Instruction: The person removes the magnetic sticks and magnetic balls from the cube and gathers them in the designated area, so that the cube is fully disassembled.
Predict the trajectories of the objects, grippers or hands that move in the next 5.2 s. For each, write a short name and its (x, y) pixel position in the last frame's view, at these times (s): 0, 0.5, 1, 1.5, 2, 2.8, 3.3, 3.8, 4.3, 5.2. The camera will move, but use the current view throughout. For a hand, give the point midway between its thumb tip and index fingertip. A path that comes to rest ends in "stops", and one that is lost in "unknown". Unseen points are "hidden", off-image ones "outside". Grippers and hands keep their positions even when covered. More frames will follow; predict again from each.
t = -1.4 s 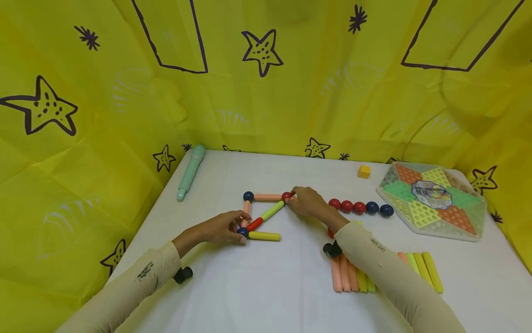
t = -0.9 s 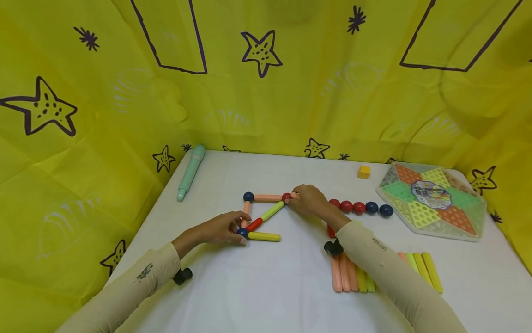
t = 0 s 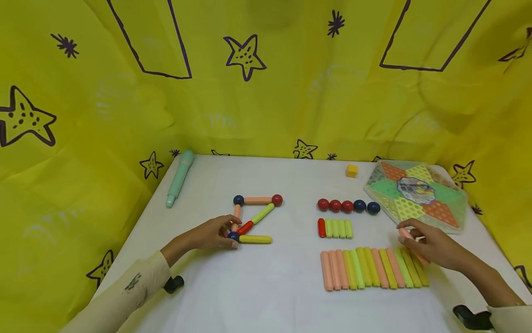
long pink magnetic stick: (414, 246) (427, 264) (422, 263) (415, 263) (417, 266) (411, 268) (403, 264) stops
row of long pastel magnetic sticks: (373, 268) (373, 268) (372, 267) (365, 267) (365, 267) (358, 267) (353, 269) stops
right hand: (401, 233) (422, 247) (411, 255) (406, 257) (407, 258) (403, 254) (339, 210) (279, 199) stops

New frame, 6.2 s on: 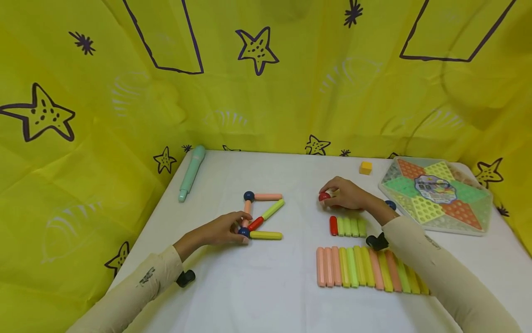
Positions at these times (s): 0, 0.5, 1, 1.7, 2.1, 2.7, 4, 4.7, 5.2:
long light green magnetic stick: (273, 209) (273, 209) (273, 209) (273, 209) (274, 210) (274, 215) (330, 197) (421, 238) (446, 265)
right hand: (325, 198) (325, 201) (327, 202) (291, 203) (283, 210) (279, 219) (327, 188) (415, 226) (438, 253)

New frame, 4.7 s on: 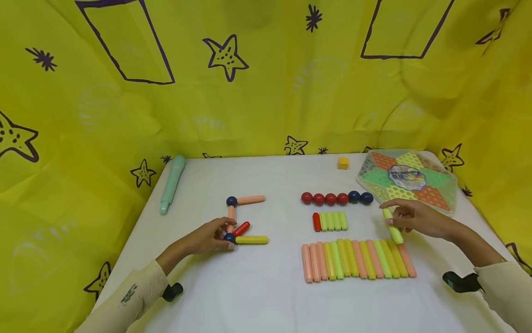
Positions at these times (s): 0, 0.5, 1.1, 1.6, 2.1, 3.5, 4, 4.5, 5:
long light green magnetic stick: (392, 226) (417, 249) (412, 257) (402, 253) stops
long pink magnetic stick: (251, 200) (251, 200) (251, 200) (251, 200) (251, 200) (243, 197) (273, 188) (349, 205) (424, 238)
right hand: (390, 215) (413, 239) (411, 241) (405, 222) (299, 192) (242, 197) (264, 182) (343, 196) (414, 226)

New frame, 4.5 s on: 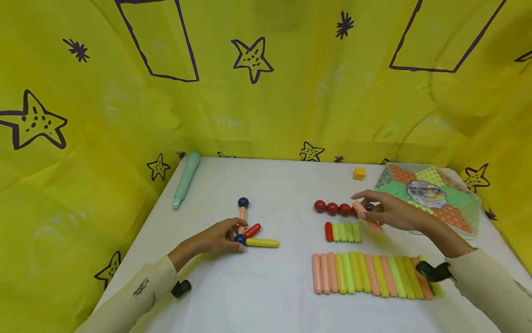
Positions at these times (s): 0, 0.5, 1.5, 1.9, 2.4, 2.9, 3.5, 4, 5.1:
long pink magnetic stick: (367, 217) (444, 258) (438, 273) stops
short red magnetic stick: (253, 230) (253, 230) (253, 230) (253, 230) (253, 230) (253, 230) (254, 229) (256, 228) (371, 231)
right hand: (360, 207) (432, 244) (438, 239) (349, 219) (266, 226) (259, 234) (257, 236) (259, 233) (367, 234)

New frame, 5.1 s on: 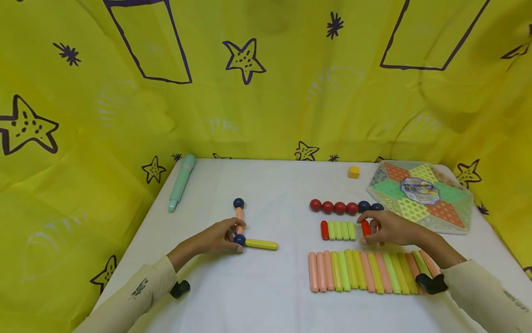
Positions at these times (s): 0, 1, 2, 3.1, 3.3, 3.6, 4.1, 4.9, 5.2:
long yellow magnetic stick: (262, 244) (262, 244) (255, 245) (350, 232) (391, 240) (448, 261) (441, 268) (437, 271) (435, 273)
right hand: (362, 232) (359, 233) (260, 249) (344, 223) (386, 229) (439, 248) (434, 255) (315, 207) (259, 201)

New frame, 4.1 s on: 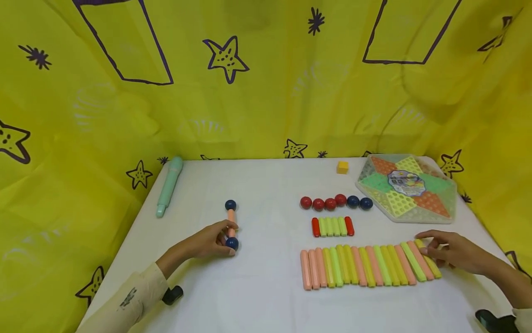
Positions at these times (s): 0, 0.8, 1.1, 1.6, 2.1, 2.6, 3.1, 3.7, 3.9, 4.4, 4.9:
dark blue magnetic ball: (230, 205) (230, 205) (230, 205) (231, 205) (233, 205) (245, 198) (284, 192) (291, 201) stops
left hand: (240, 242) (237, 243) (237, 243) (236, 243) (236, 243) (237, 242) (238, 243) (238, 243) (238, 243) (239, 243) (234, 230)
right hand: (422, 247) (304, 206) (248, 201) (233, 210) (234, 211) (248, 204) (285, 195) (292, 204) (293, 204) (294, 203) (298, 195)

